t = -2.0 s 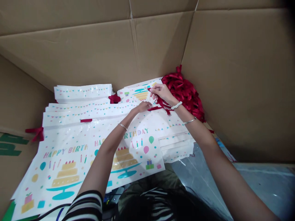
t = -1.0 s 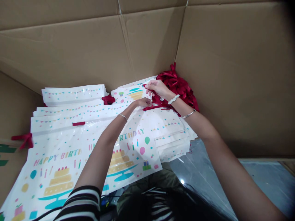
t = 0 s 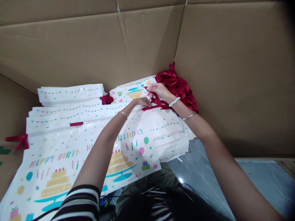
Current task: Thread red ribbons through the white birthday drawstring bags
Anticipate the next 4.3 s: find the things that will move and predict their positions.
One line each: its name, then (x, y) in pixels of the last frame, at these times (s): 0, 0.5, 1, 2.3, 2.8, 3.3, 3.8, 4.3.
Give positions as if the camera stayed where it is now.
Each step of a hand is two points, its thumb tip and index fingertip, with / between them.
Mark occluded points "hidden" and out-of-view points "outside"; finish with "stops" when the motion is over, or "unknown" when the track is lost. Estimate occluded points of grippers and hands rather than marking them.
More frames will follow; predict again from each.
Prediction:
red drawstring ribbon: (150, 107) (150, 107) (148, 110) (145, 113) (145, 113) (145, 111) (147, 109) (147, 109)
left hand: (151, 106)/(149, 107) (149, 105)/(149, 106) (144, 117)/(144, 118) stops
right hand: (144, 87)/(150, 90) (146, 88)/(152, 90) (143, 104)/(147, 103) (146, 105)/(150, 108) (140, 111)/(144, 109) (139, 107)/(143, 108) (169, 103)/(168, 105) (166, 103)/(167, 106)

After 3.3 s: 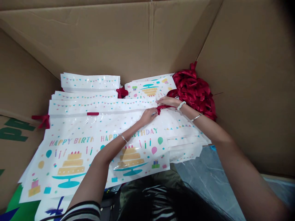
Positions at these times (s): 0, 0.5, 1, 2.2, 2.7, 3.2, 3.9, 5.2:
right hand: (155, 104)/(158, 105) (186, 103)/(184, 106) (183, 104)/(182, 106) (168, 107)/(170, 108) (169, 106)/(168, 107) (160, 107)/(161, 108) (159, 108)/(161, 106) unknown

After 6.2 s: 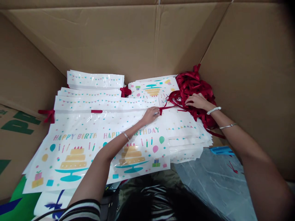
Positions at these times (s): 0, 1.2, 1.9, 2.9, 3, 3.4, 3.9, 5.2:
white birthday drawstring bag: (135, 138) (135, 137) (136, 138) (136, 138) (135, 138) (136, 139) (136, 139) (146, 132)
red drawstring ribbon: (164, 108) (163, 107) (162, 108) (161, 109) (160, 109) (160, 110) (159, 110) (113, 110)
left hand: (159, 114)/(160, 115) (159, 114)/(159, 115) (159, 114)/(159, 116) (159, 114)/(160, 115) (158, 114)/(160, 115) (159, 114)/(160, 115) (158, 114)/(159, 115) (115, 110)/(114, 114)

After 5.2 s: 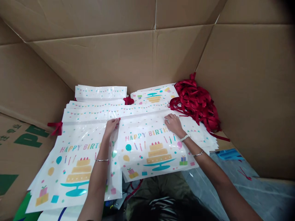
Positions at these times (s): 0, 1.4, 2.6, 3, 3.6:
left hand: (120, 119)/(119, 123) (117, 121)/(118, 122) (116, 120)/(117, 120) (117, 120)/(118, 120) (114, 124)/(115, 126)
right hand: (166, 120)/(165, 119) (175, 117)/(175, 117) unknown

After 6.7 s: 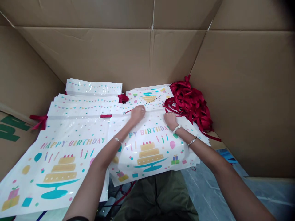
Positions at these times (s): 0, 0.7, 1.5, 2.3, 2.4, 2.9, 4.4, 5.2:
left hand: (142, 110)/(143, 111) (104, 117)/(103, 119) stops
right hand: (167, 116)/(167, 117) (168, 116)/(168, 117) (167, 115)/(167, 114) (164, 115)/(163, 113) (164, 115)/(162, 113) (163, 115)/(162, 114) (164, 115)/(163, 113) (168, 116)/(169, 117)

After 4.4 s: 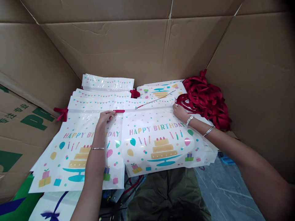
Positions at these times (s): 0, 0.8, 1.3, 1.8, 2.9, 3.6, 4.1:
left hand: (116, 112)/(115, 114) (117, 113)/(116, 114) (116, 113)/(115, 114) (115, 113)/(115, 114) (166, 116)/(167, 112) (174, 111)/(176, 108) (127, 115)/(120, 117)
right hand: (177, 111)/(175, 110) (181, 112)/(182, 113) stops

